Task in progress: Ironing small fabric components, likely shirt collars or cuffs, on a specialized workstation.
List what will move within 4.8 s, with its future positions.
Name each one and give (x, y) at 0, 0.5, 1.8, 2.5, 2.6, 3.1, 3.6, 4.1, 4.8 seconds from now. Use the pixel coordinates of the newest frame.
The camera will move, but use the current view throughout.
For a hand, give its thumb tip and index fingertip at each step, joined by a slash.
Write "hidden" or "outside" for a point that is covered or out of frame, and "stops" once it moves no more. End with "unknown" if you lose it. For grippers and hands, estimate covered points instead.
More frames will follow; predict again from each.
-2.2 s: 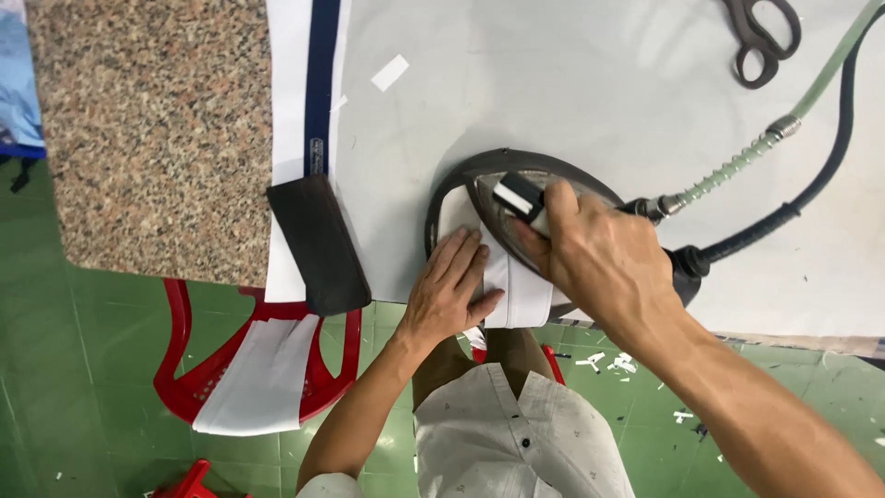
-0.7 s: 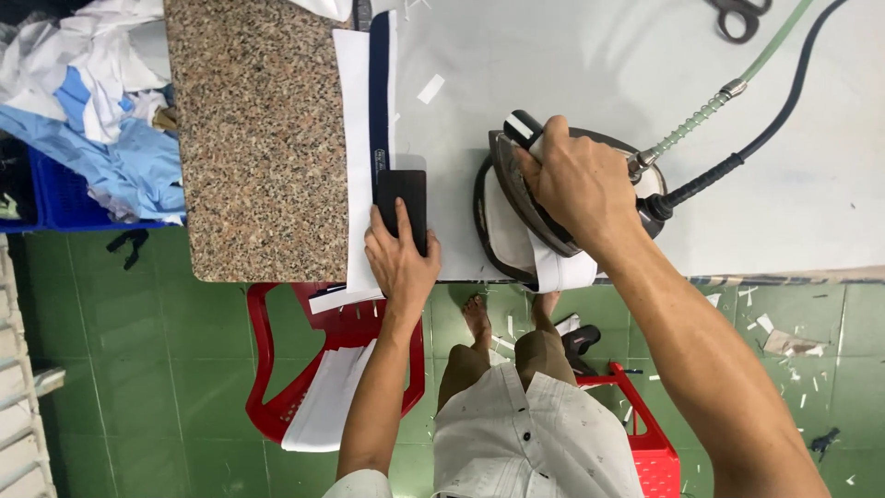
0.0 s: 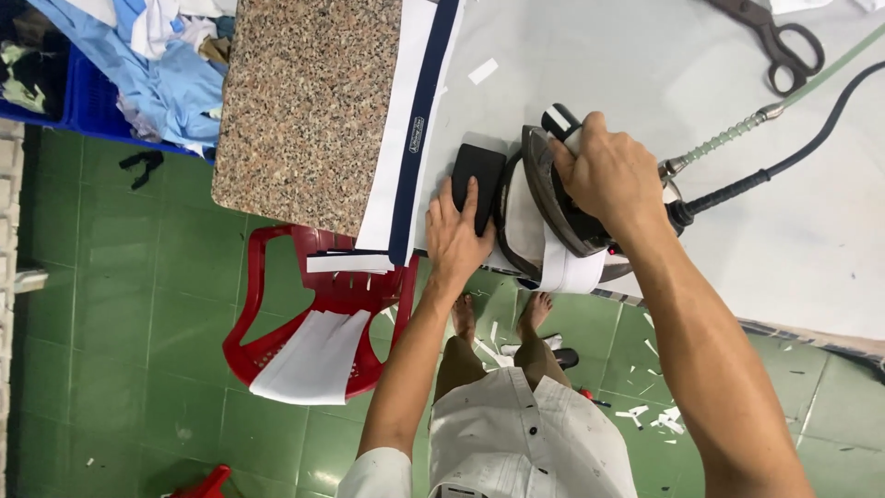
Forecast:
steam iron: (588, 187) (599, 203) (603, 184) (731, 268) (757, 284) (829, 205) (826, 215) stops
black smartphone: (476, 190) (477, 189) (489, 189) (673, 188) (689, 189) (723, 199) (674, 207) (547, 165) (590, 200)
white and navy shirt collar: (570, 266) (570, 266) (570, 266) (570, 266) (570, 266) (570, 266) (566, 261) (599, 263) (604, 261)
left hand: (491, 217)/(473, 177) (489, 218)/(473, 178) (490, 220)/(474, 183) (601, 229)/(624, 197) (613, 223)/(631, 198) (619, 220)/(632, 196) (596, 223)/(610, 190) (507, 204)/(500, 157) (573, 219)/(571, 216)
right hand: (552, 144)/(590, 151) (557, 175)/(596, 175) (544, 152)/(580, 149) (686, 278)/(708, 261) (739, 265)/(767, 259) (816, 229)/(875, 188) (577, 297)/(592, 292) (609, 310)/(616, 312) (626, 321)/(635, 325)

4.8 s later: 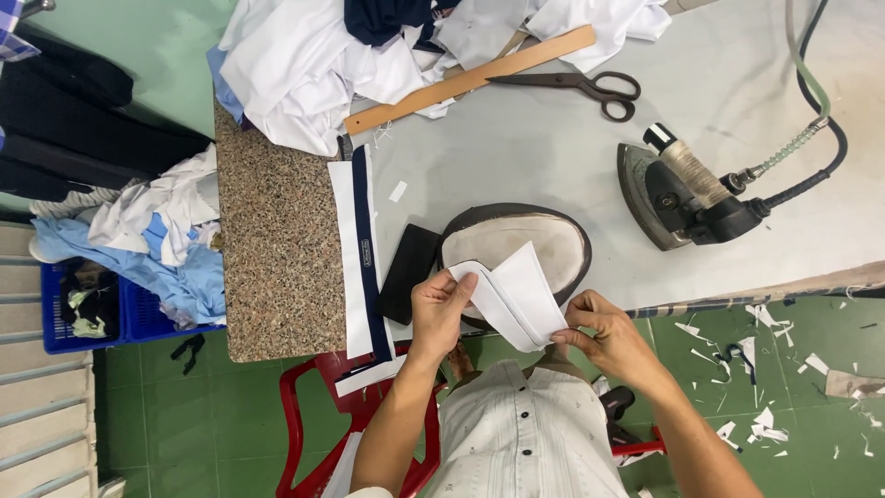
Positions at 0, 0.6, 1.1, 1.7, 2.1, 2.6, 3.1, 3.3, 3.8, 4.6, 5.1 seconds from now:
white and navy shirt collar: (514, 297) (551, 246) (493, 285) (498, 282) (497, 263) (505, 273) (496, 296) (501, 294) (559, 281) (562, 284) (504, 275)
left hand: (474, 276)/(475, 273) (485, 290)/(457, 251) (488, 281)/(471, 300) (473, 312)/(467, 306) (443, 281)/(445, 260) (521, 293)/(516, 252) (496, 303)/(498, 286) (503, 301)/(506, 289) (567, 291)/(566, 271) (549, 293)/(555, 286) (498, 291)/(501, 287)
right hand: (552, 339)/(563, 340) (549, 312)/(546, 308) (511, 298)/(515, 263) (568, 261)/(561, 266) (584, 252)/(566, 281) (530, 284)/(510, 283) (510, 313)/(507, 294) (517, 305)/(515, 288) (580, 279)/(575, 268) (585, 283)/(587, 269) (636, 209)/(633, 196)

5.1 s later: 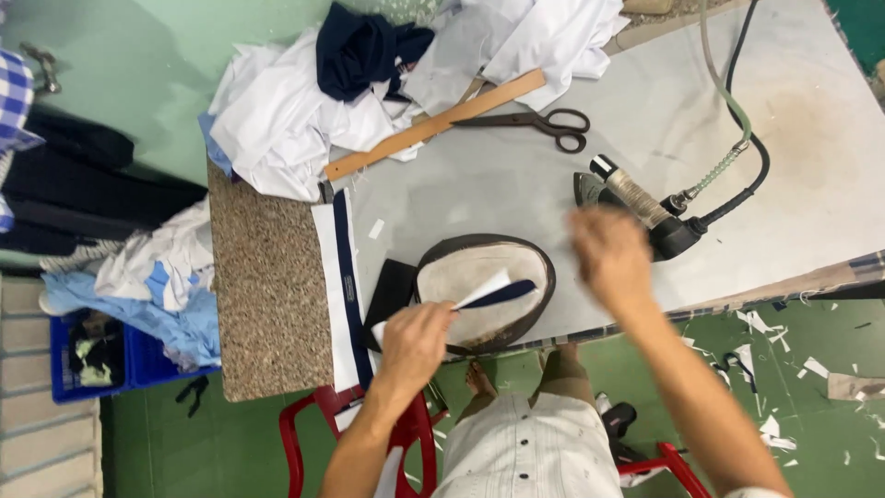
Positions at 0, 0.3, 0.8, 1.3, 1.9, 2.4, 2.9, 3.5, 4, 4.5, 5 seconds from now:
steam iron: (636, 214) (644, 209) (691, 183) stops
white and navy shirt collar: (463, 302) (469, 295) (414, 296) (477, 273) (530, 289) (526, 300) (543, 278) (550, 285) (556, 285) (570, 285) (582, 291)
oval pressing pad: (484, 293) (484, 293) (488, 288) (535, 289) stops
left hand: (456, 316)/(460, 313) (459, 306)/(457, 300) (404, 320)/(399, 313) (467, 284)/(474, 279) (523, 291)/(529, 287) (516, 298)/(523, 298) (521, 283)/(525, 279) (527, 290)/(535, 286) (530, 284)/(536, 282) (527, 285)/(528, 282) (533, 293)/(534, 293)
right hand: (578, 235)/(574, 223) (650, 199)/(645, 163) (534, 253)/(552, 274) (585, 271)/(612, 270) (547, 277)/(540, 279) (550, 292)/(540, 280) (575, 281)/(550, 278) (572, 286)/(547, 285) (565, 279)/(543, 280) (562, 278)/(552, 280) (560, 287)/(551, 290)

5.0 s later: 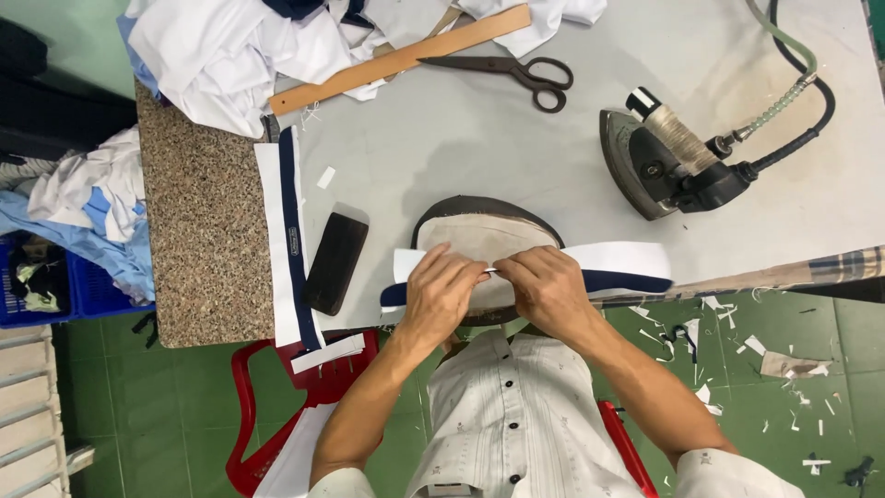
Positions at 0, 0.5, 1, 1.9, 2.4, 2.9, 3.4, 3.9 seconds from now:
white and navy shirt collar: (532, 271) (560, 262) (572, 252) (562, 242) (261, 212) (384, 188) (436, 205) (455, 205)
white pressing cloth scrap: (408, 17) (408, 17) (408, 17) (408, 17) (408, 17) outside (498, 111) (523, 170)
left hand: (480, 270)/(482, 269) (484, 262)/(483, 260) (481, 258)/(479, 256) (467, 255)/(459, 242) (158, 225)/(151, 253) (462, 257)/(454, 238) (472, 290)/(479, 279) (474, 286)/(489, 280)
right hand: (510, 265)/(499, 268) (505, 258)/(493, 256) (503, 248)/(493, 252) (482, 243)/(480, 246) (485, 33)/(486, 24) outside (537, 173)/(536, 171) (540, 161)/(536, 148)

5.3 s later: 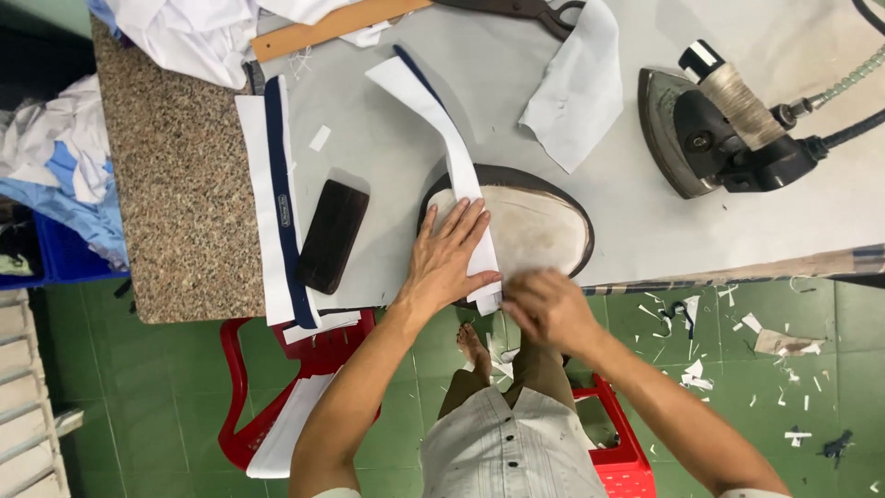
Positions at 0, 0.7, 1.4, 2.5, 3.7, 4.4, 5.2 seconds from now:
steam iron: (719, 131) (719, 131) (719, 131) (719, 131) (503, 248) (494, 256) (496, 266)
white pressing cloth scrap: (578, 90) (569, 75) (527, 133) (444, 259) stops
left hand: (502, 278)/(488, 216) (494, 284)/(482, 216) (489, 285)/(465, 198) (480, 276)/(464, 200) (462, 281)/(436, 227) (451, 295)/(405, 225) (469, 299)/(417, 227)
right hand: (498, 310)/(498, 294) (544, 139)/(544, 130) (533, 48)/(518, 53) (697, 192)/(779, 120) (474, 225)/(514, 219) (474, 226)/(508, 228) (463, 240)/(504, 225)

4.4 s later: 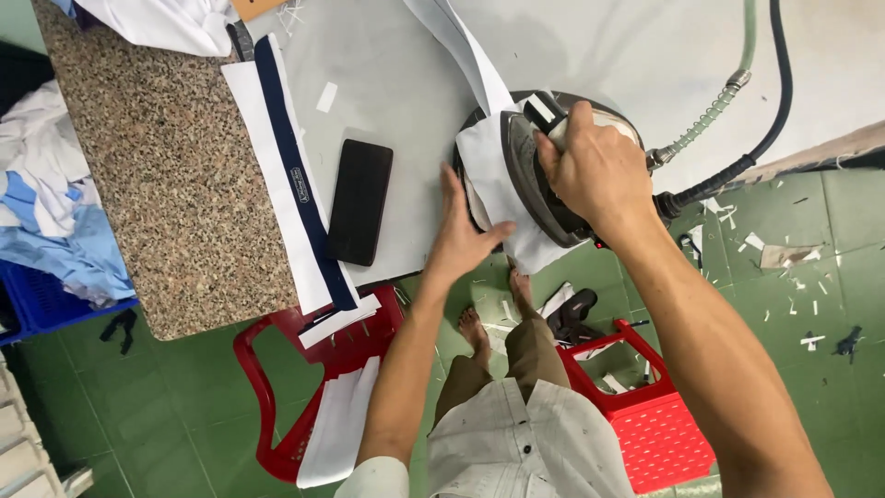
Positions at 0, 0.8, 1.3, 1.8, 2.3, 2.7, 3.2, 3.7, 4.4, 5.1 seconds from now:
steam iron: (570, 169) (578, 176) (563, 146) (579, 174) (572, 158) (586, 200) (570, 157) (562, 199) (558, 225) (556, 129)
left hand: (515, 232)/(447, 170) (531, 235)/(461, 169) (531, 235)/(462, 171) (532, 235)/(462, 170) (530, 236)/(461, 170) (531, 241)/(461, 171) (531, 244)/(464, 171) (524, 262)/(458, 175) (484, 221)/(461, 174) (538, 241)/(461, 176)
right hand: (539, 144)/(574, 141) (536, 156)/(573, 135) (525, 117)/(565, 116) (538, 154)/(579, 147) (535, 128)/(573, 126) (553, 172)/(588, 172) (534, 126)/(573, 126) (526, 165)/(565, 169) (520, 205)/(559, 202) (511, 95)/(560, 98)

